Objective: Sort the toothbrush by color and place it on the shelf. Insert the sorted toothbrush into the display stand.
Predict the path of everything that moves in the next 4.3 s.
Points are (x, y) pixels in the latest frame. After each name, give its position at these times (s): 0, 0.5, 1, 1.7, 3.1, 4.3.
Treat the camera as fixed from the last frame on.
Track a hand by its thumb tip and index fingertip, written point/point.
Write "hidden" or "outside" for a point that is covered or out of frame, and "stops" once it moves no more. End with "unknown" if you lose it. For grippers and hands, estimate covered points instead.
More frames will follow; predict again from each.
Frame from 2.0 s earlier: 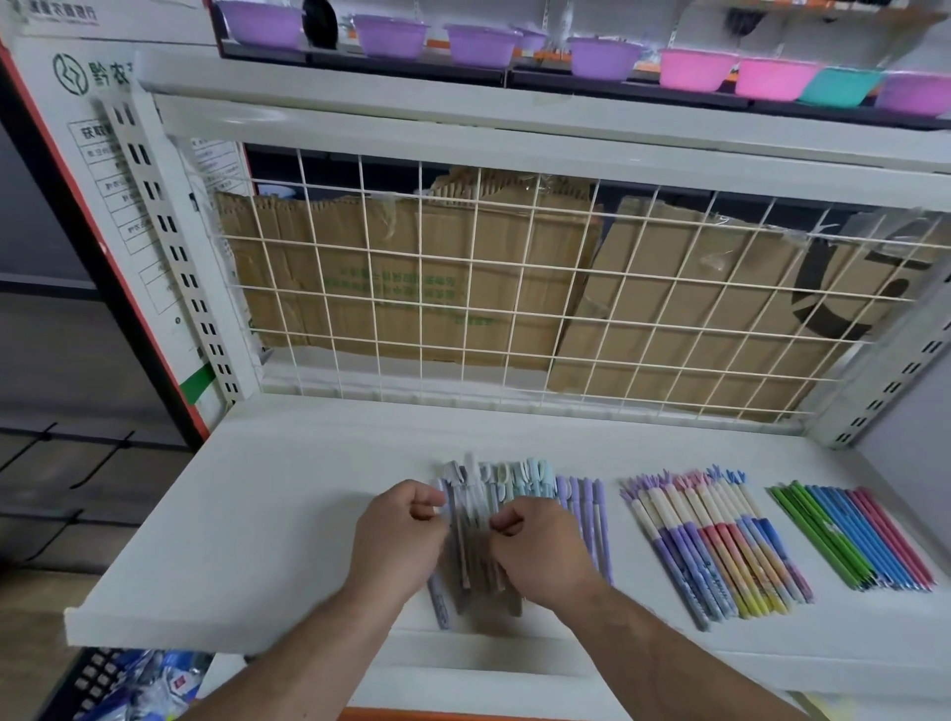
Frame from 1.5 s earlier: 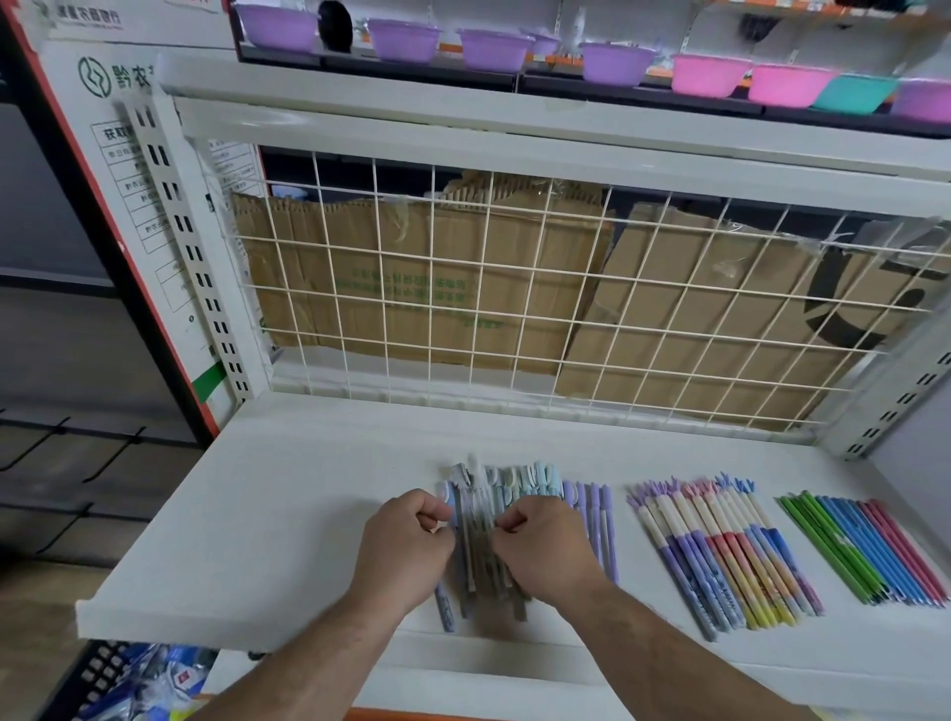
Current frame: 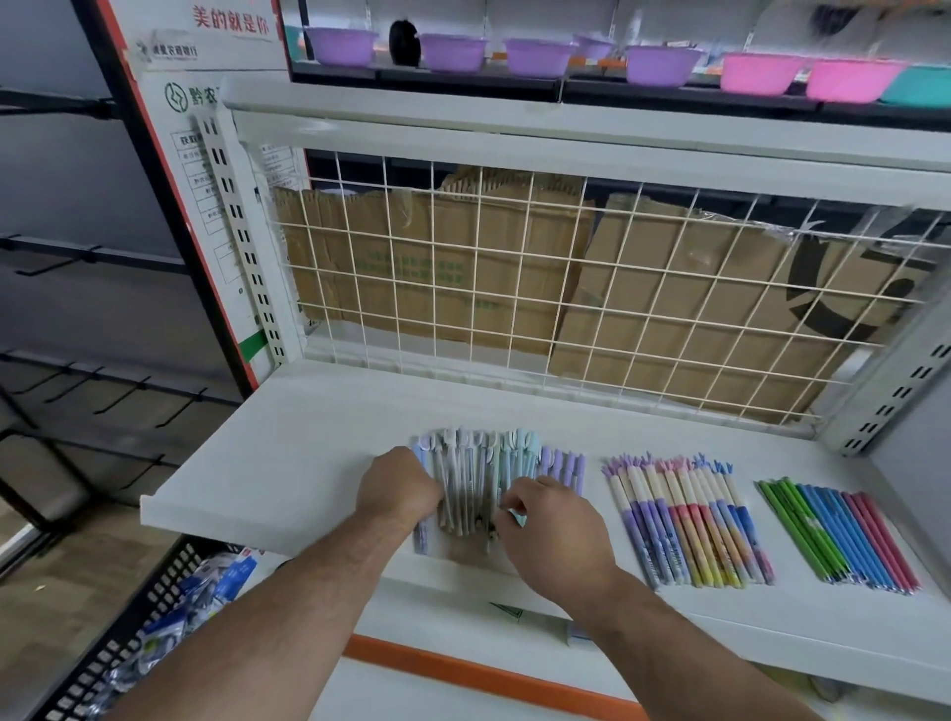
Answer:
light blue toothbrush: (421, 498) (416, 494) (470, 524) (661, 655) outside outside
light blue toothbrush: hidden (421, 478) (481, 499) (696, 643) outside outside
left hand: (418, 491)/(414, 485) (414, 485)/(406, 487) (484, 512)/(482, 506) (678, 621)/(694, 583) outside outside
right hand: (504, 500)/(507, 506) (505, 512)/(505, 528) (492, 490)/(492, 503) (702, 624)/(704, 628) outside outside

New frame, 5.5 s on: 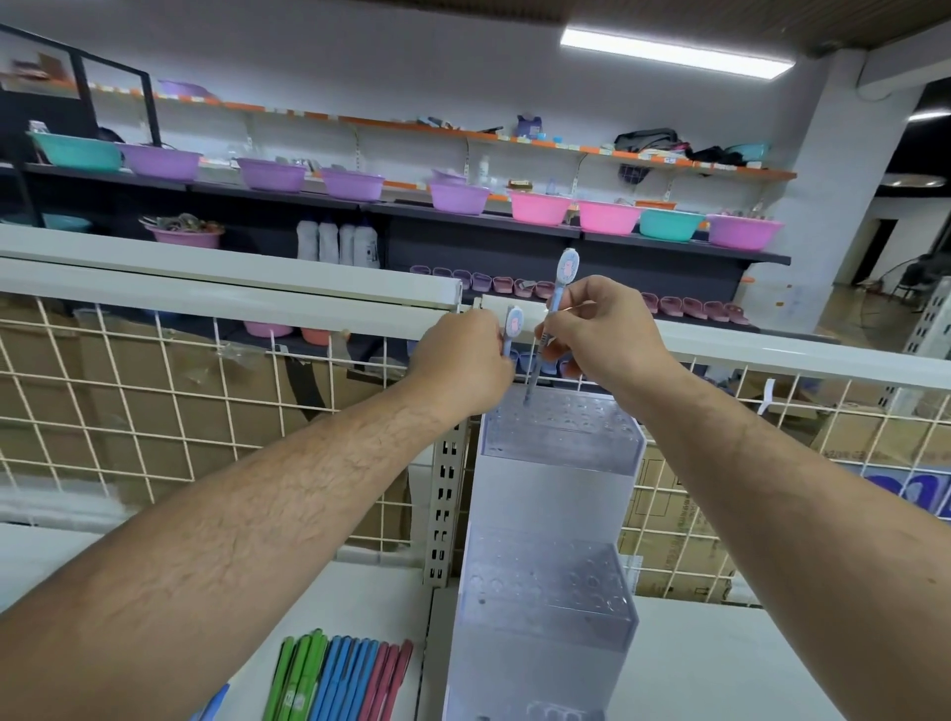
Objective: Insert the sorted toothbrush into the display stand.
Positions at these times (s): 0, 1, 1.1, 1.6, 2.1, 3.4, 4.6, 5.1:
light blue toothbrush: (547, 327) (541, 322) (539, 328) (526, 363) (515, 379) (512, 370) stops
left hand: (500, 353)/(496, 361) (449, 383)/(463, 384) (448, 384)/(460, 387) (443, 390)/(457, 382) (451, 395)/(462, 389) (423, 542)/(431, 504) outside outside
right hand: (553, 317)/(555, 311) (548, 313)/(544, 312) (546, 318)/(543, 318) (540, 347)/(535, 354) (530, 360)/(527, 368) (464, 527)/(484, 482) outside outside

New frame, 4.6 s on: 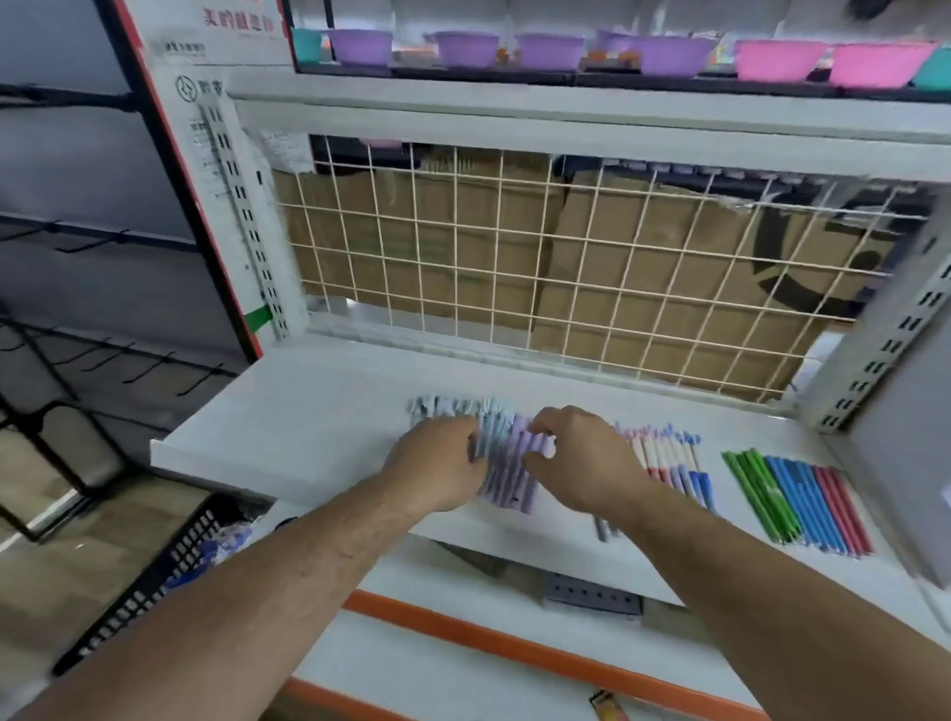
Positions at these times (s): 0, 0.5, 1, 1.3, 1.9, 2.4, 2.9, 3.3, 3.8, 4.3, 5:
white toothbrush: hidden hidden hidden hidden hidden hidden hidden (415, 424) (460, 385) (671, 411) outside
white toothbrush: hidden hidden hidden hidden hidden hidden hidden (421, 438) (468, 400) (653, 420) outside
white toothbrush: hidden hidden hidden hidden hidden hidden hidden (417, 441) (464, 403) (644, 418) outside
left hand: (480, 456)/(474, 449) (416, 440)/(400, 438) (430, 435)/(405, 447) (444, 432)/(409, 437) (408, 432)/(400, 443) (403, 443)/(402, 443) (402, 440)/(401, 444) (409, 434)/(404, 437) (466, 406)/(470, 391) (649, 417)/(653, 418) outside
right hand: (529, 447)/(529, 427) (465, 421)/(471, 413) (463, 414)/(466, 410) (468, 412)/(470, 408) (463, 417)/(466, 432) (453, 433)/(448, 439) (440, 432)/(436, 440) (435, 425)/(430, 429) (474, 383)/(478, 399) (671, 408)/(665, 426) outside

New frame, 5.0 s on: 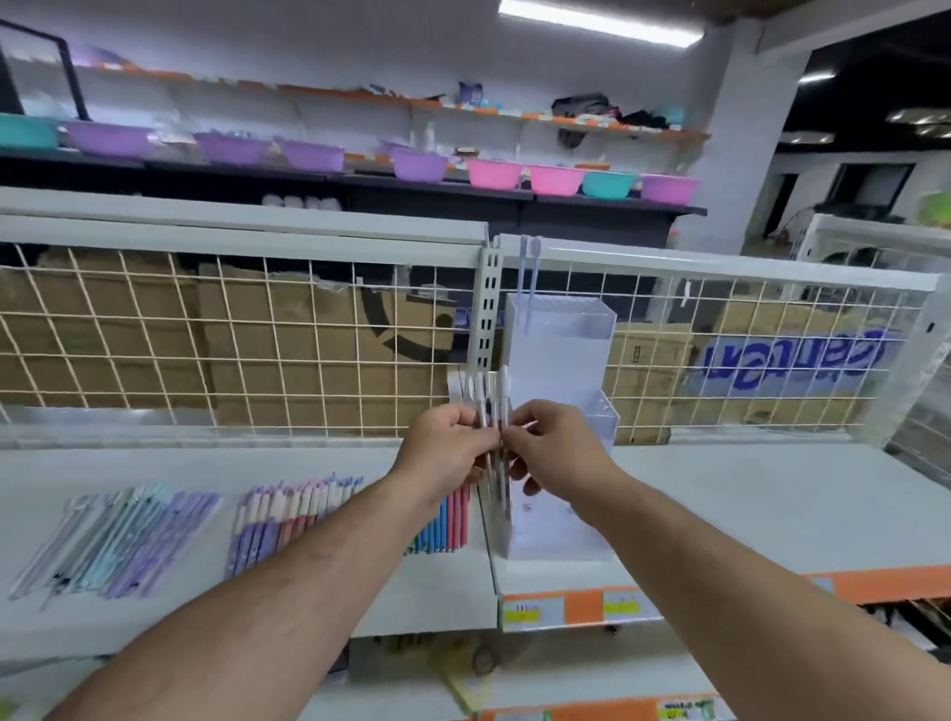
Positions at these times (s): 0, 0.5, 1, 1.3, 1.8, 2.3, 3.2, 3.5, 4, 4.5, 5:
white toothbrush: (505, 439) (532, 339) (545, 247) (538, 249) (527, 282) (533, 277) stops
white toothbrush: (493, 443) (517, 354) (502, 321) (503, 325) (501, 328) (508, 316) (533, 319) (537, 306) (560, 250) (540, 284) (540, 282)
white toothbrush: (484, 443) (512, 352) (496, 322) (496, 326) (493, 328) (502, 320) (528, 324) (517, 328) (507, 327) (506, 329) (516, 323)
left hand: (496, 436)/(492, 434) (516, 347)/(515, 344) (500, 320)/(503, 314) (500, 324)/(500, 320) (496, 325)/(498, 318) (507, 317)/(520, 305) (529, 330)/(538, 312) (516, 319)/(528, 321) (504, 325)/(520, 317) (500, 332)/(507, 319) (514, 324)/(520, 312)
right hand: (510, 430)/(505, 438) (537, 334)/(537, 343) (549, 249)/(545, 256) (539, 250)/(535, 257) (528, 280)/(527, 286) (501, 300)/(518, 316) (528, 311)/(538, 319) (539, 288)/(544, 296) (565, 232)/(567, 240) (532, 273)/(540, 279) (542, 291)/(548, 299)

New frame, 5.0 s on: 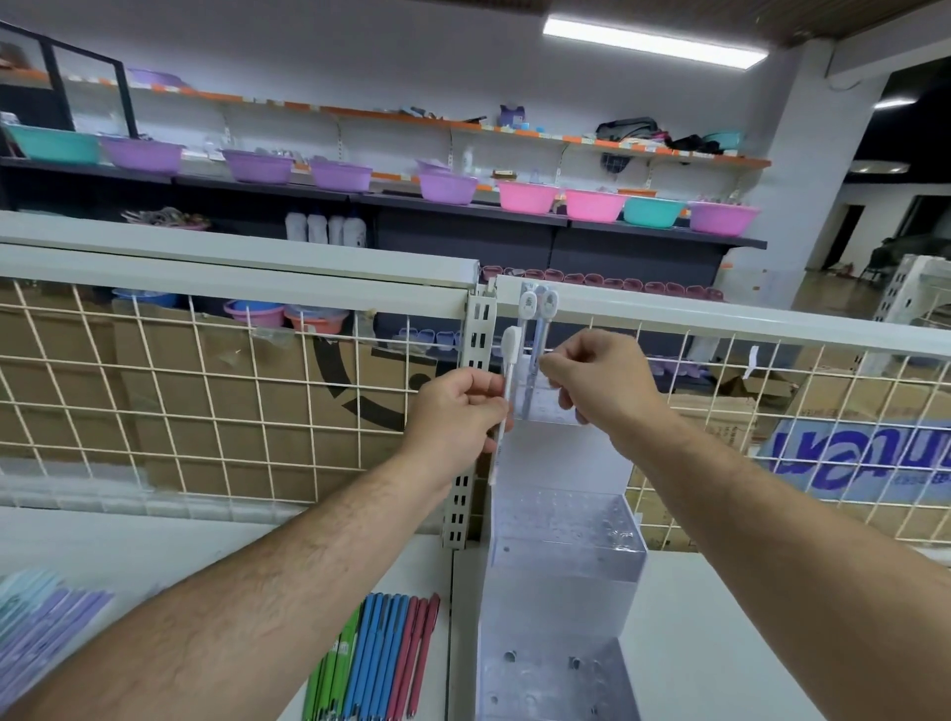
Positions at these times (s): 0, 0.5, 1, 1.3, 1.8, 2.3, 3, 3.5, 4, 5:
white toothbrush: (502, 404) (545, 405) (591, 300) (573, 302) (554, 349) stops
left hand: (501, 405)/(509, 389) (541, 398)/(540, 392) (521, 414)/(527, 406) (508, 413)/(514, 405) (507, 416)/(512, 408) (505, 418)/(510, 411) (499, 430)/(504, 422) (498, 428)/(503, 420) (502, 429)/(505, 420) (489, 490)/(493, 455)
right hand: (544, 361)/(551, 371) (541, 389)/(556, 400) (589, 287)/(593, 299) (571, 285)/(576, 298) (549, 335)/(556, 345) (551, 343)/(552, 351) (545, 350)/(553, 346) (555, 350)/(559, 355) (550, 348)/(551, 357) (539, 466)/(552, 429)

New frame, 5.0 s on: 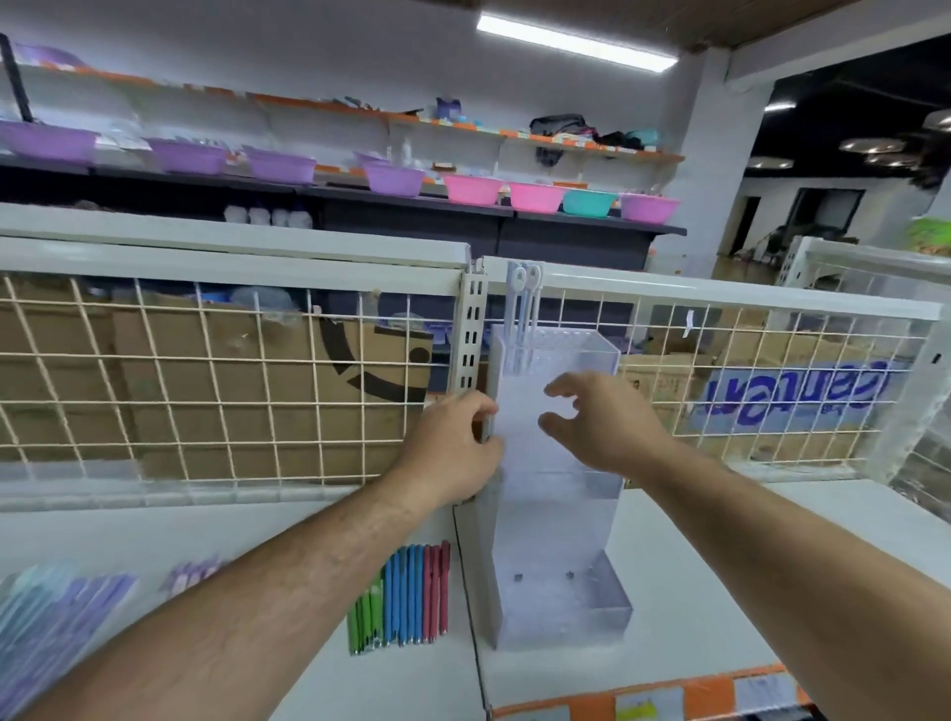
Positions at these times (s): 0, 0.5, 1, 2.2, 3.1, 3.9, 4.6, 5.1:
bunch of white toothbrushes: hidden outside outside outside outside (53, 568) (445, 553) (514, 432)
left hand: (502, 432)/(500, 405) (419, 551)/(414, 509) (175, 631)/(188, 584) outside outside (49, 550)/(82, 553) (447, 550)/(465, 553) (508, 433)/(524, 445)
right hand: (540, 410)/(545, 381) (459, 547)/(458, 505) (208, 619)/(222, 567) outside outside (90, 621)/(109, 602) (435, 567)/(454, 565) (507, 429)/(524, 443)

